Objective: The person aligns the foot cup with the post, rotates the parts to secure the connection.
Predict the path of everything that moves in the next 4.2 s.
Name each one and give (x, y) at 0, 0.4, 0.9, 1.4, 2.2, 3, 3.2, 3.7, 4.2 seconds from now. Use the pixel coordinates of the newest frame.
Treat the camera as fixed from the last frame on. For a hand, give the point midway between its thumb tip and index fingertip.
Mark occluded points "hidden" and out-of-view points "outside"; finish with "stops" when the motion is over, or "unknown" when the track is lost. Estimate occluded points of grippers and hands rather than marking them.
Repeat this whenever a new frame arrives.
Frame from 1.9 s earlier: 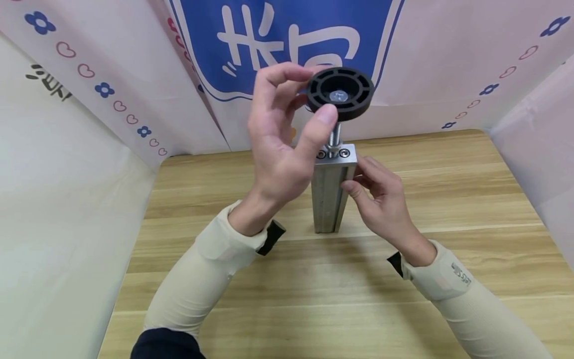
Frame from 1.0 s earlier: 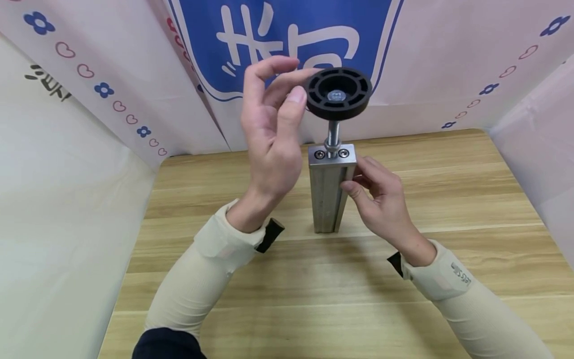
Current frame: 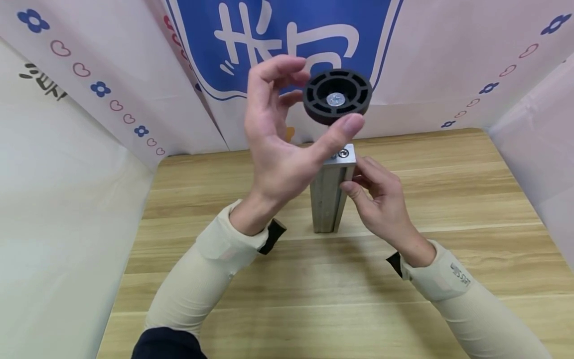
left hand: (319, 95) (305, 93) (299, 92) (322, 95) (301, 92) (326, 102) (322, 98) (315, 100) (318, 96)

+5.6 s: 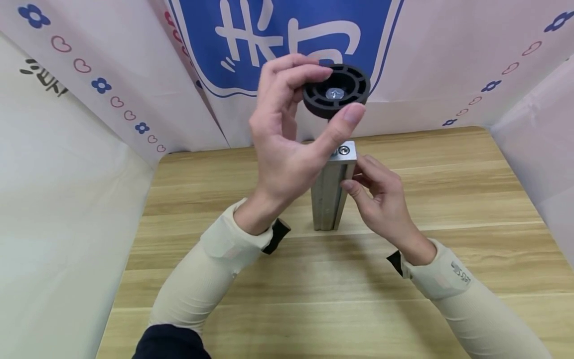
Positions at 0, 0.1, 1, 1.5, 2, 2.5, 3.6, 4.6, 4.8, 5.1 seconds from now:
left hand: (332, 93) (327, 91) (302, 92) (324, 100) (305, 92) (299, 92) (302, 91) (317, 92) (308, 92) (302, 91)

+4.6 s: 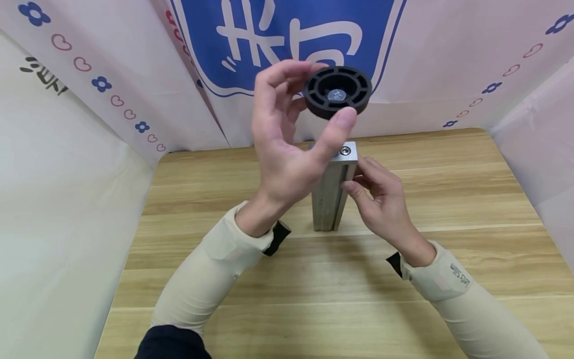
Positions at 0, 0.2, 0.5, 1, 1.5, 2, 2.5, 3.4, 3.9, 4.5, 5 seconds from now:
left hand: (320, 92) (310, 92) (305, 91) (330, 90) (311, 92) (295, 86) (311, 93) (302, 94) (295, 92) (334, 93) (312, 93)

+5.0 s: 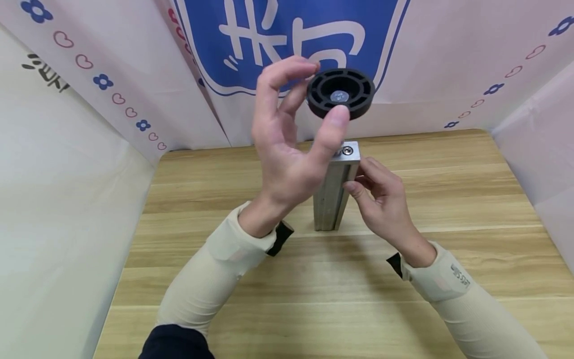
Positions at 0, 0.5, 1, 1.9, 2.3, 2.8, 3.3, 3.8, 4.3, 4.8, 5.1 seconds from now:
left hand: (317, 92) (309, 93) (305, 91) (321, 97) (331, 98) (307, 93) (306, 97) (331, 99) (334, 95) (313, 99) (316, 103)

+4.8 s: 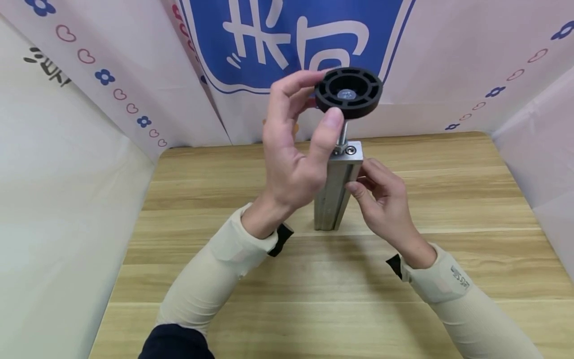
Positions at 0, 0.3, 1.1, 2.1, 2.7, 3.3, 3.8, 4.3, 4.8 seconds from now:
left hand: (319, 97) (323, 101) (341, 95) (338, 96) (320, 94) (343, 99) (319, 95) (323, 102) (341, 104)

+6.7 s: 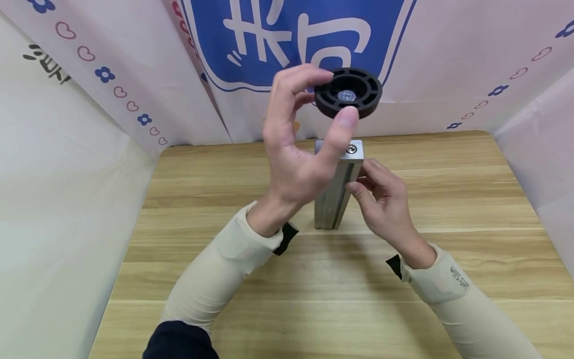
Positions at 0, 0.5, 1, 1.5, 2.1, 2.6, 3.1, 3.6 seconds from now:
left hand: (329, 98) (323, 98) (340, 97) (326, 99) (325, 97) (342, 96) (317, 96) (322, 96)

